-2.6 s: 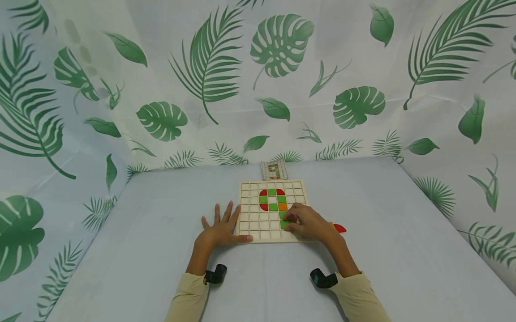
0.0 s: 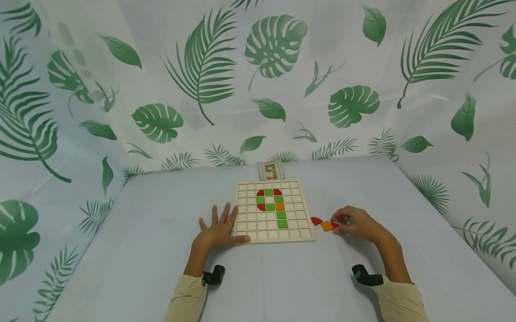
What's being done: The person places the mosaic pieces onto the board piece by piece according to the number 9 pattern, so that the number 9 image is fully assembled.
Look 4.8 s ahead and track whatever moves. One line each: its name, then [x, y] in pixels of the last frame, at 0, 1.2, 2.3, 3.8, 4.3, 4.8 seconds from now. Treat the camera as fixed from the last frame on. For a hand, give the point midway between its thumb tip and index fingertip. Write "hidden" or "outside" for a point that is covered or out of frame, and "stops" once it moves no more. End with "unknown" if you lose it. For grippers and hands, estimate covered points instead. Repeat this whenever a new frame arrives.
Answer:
red quarter-circle mosaic tile: [335, 225] [334, 220] [332, 217] [309, 219] [294, 224] [287, 229]
right hand: [340, 226] [341, 222] [337, 219] [314, 221] [299, 228] [293, 232]

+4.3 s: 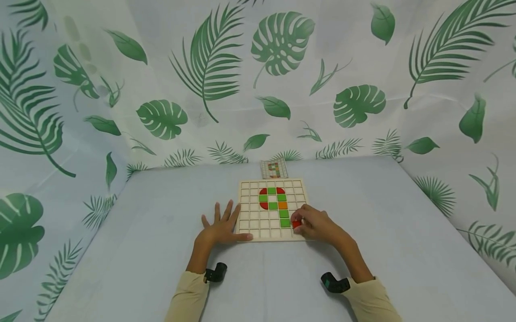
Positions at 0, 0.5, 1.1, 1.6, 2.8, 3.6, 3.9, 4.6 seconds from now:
red quarter-circle mosaic tile: [297, 224] [290, 229] [287, 232] stops
right hand: [302, 227] [295, 231] [291, 233] [292, 232] [293, 231] [311, 222] [321, 221] [335, 226]

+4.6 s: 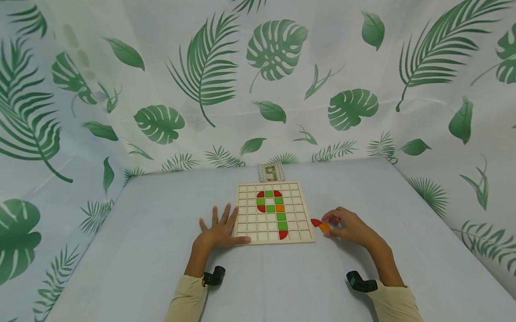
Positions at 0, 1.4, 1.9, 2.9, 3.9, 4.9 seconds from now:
orange square mosaic tile: [325, 227] [326, 226] [326, 221] [305, 221] [281, 230] [273, 234]
right hand: [331, 227] [334, 226] [333, 222] [311, 223] [286, 231] [280, 236]

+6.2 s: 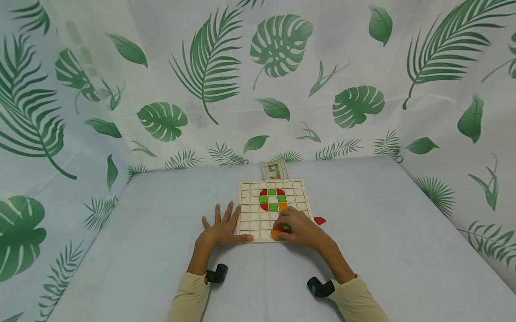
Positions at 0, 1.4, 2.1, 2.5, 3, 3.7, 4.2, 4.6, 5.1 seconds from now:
right hand: [282, 234] [297, 223] [315, 220] [324, 220] [328, 219] [332, 218] stops

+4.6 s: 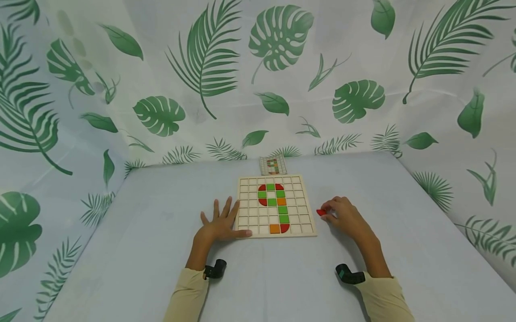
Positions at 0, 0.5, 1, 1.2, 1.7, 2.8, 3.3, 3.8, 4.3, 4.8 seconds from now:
red quarter-circle mosaic tile: [321, 212] [322, 212] [320, 210] [318, 210] [308, 210] [281, 217] [270, 222] [264, 227] stops
right hand: [331, 214] [332, 214] [329, 212] [327, 212] [316, 212] [288, 220] [277, 224] [272, 228] stops

